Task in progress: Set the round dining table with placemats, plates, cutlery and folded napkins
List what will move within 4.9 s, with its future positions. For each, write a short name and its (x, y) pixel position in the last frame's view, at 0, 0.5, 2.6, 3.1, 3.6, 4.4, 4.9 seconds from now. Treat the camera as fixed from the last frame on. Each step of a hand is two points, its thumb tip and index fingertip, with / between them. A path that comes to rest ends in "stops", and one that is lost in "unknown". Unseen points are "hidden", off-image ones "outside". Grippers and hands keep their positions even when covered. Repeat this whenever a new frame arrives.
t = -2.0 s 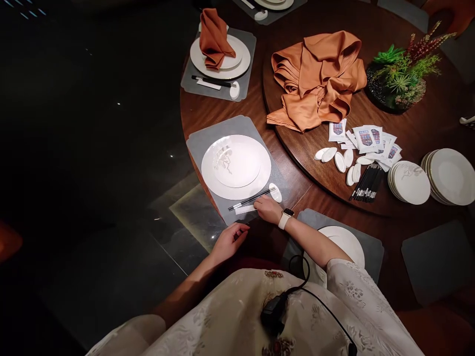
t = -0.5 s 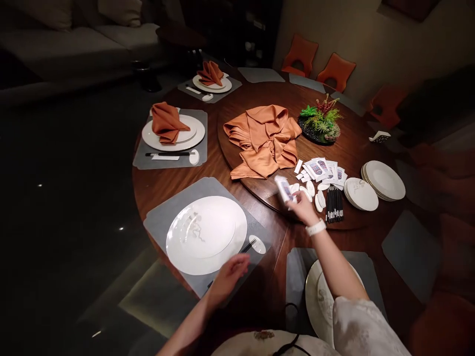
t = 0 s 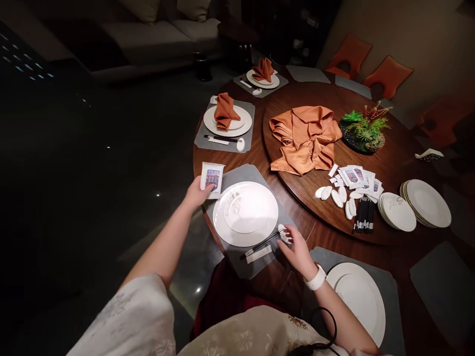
white and purple wet wipe packet: (212, 179) (218, 189) (214, 188) stops
white and purple wet wipe packet: (350, 176) (350, 176) (346, 174) (344, 172) (343, 182) (299, 286) (286, 293)
right hand: (279, 240)/(282, 227) (305, 257)/(307, 247) (348, 188)/(349, 186) (344, 179)/(347, 182) (350, 198)/(353, 202) outside (394, 290)/(392, 288)

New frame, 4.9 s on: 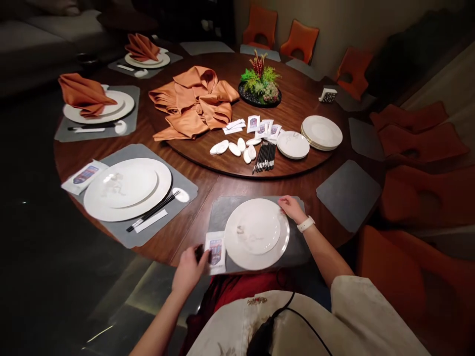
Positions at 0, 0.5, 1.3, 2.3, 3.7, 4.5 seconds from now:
white and purple wet wipe packet: (215, 252) (223, 235) stops
pair of black chopsticks: hidden (274, 156) (293, 196) (299, 230) (292, 229) (292, 229)
white oval chopstick rest: hidden hidden (254, 156) (292, 213) stops
left hand: (209, 249)/(202, 245) (246, 186)/(244, 189) (252, 153)/(255, 150) (291, 214)/(295, 206) (288, 212)/(290, 208) (288, 213)/(291, 210)
right hand: (277, 201)/(277, 202) (274, 159)/(276, 158) (293, 208)/(294, 207) (300, 245)/(302, 246) (294, 247)/(297, 244) (294, 247)/(296, 247)

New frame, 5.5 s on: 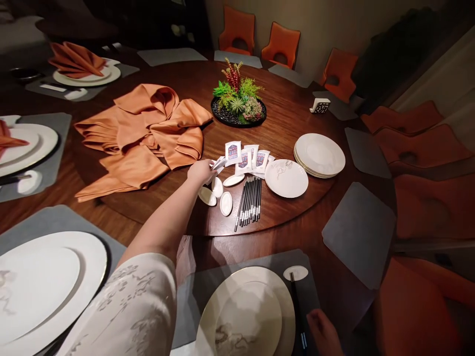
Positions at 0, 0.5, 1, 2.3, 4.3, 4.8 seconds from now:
slim white toothpick packet: (217, 164) (208, 170) (213, 165) (305, 321) stops
orange cloth napkin: (130, 170) (130, 170) (130, 170) (130, 170) (243, 173) (132, 239)
left hand: (215, 172)/(213, 165) (210, 175)/(207, 173) (221, 176)/(220, 172) (224, 241)/(221, 228) unknown
right hand: (306, 313)/(307, 323) (303, 323)/(305, 331) (307, 326)/(306, 329) (311, 323)/(311, 327) unknown

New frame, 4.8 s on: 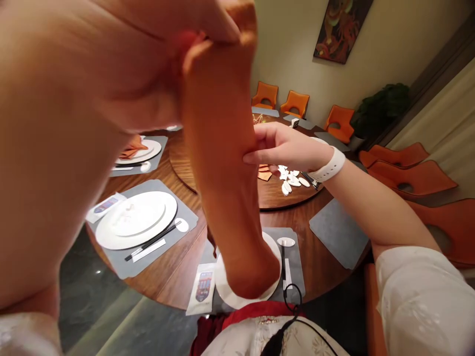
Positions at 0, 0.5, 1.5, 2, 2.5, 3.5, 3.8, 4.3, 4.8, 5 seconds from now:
orange cloth napkin: (226, 163) (225, 180) (262, 167) (260, 191) (255, 125) (255, 176) (256, 184) (256, 183) (255, 181) (256, 188)
right hand: (243, 166)/(238, 160) (268, 157)/(309, 157) (342, 166)/(346, 162) (292, 144)/(291, 139) (274, 118)/(280, 127) (276, 198)/(272, 198) (277, 207)/(274, 209) (275, 201)/(277, 197) (275, 197)/(272, 196) (275, 203)/(272, 205)

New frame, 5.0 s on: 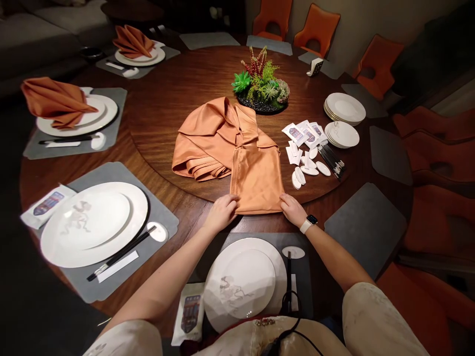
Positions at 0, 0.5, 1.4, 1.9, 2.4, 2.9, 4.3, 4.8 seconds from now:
orange cloth napkin: (257, 180) (256, 186) (257, 196) (255, 189) (255, 188) (252, 194) (237, 194) (242, 192)
left hand: (235, 212)/(237, 210) (238, 206)/(224, 199) (235, 215)/(239, 211) (235, 195)/(228, 186) (246, 205)/(242, 200) (232, 191)/(234, 179) unknown
right hand: (284, 207)/(279, 210) (281, 201)/(284, 195) (284, 210)/(280, 210) (280, 191)/(280, 187) (272, 195)/(271, 195) (267, 196)/(265, 189) (246, 190)/(247, 193) (251, 187)/(253, 179)

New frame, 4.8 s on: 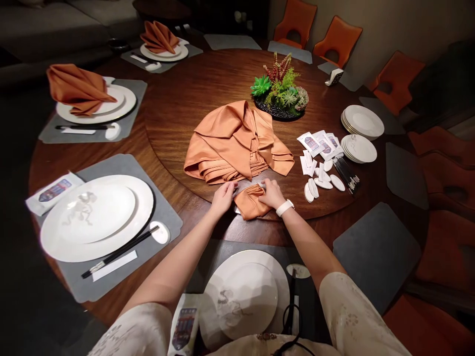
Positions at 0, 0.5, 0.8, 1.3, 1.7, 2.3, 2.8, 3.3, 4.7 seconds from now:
orange cloth napkin: (252, 201) (252, 205) (252, 192) (259, 204) (263, 201) (258, 197) (214, 281) (72, 313) (37, 219)
left hand: (235, 187)/(241, 188) (248, 200)/(248, 191) (249, 197)/(246, 197) (255, 219)/(260, 215) (259, 205)/(254, 209) (249, 198)/(246, 196) (174, 273)/(197, 251) unknown
right hand: (261, 197)/(263, 188) (252, 196)/(251, 191) (261, 192)/(256, 187) (267, 216)/(261, 206) (267, 196)/(268, 198) (257, 211)/(253, 208) (222, 289)/(209, 277) (76, 324)/(97, 293) (66, 222)/(56, 228)

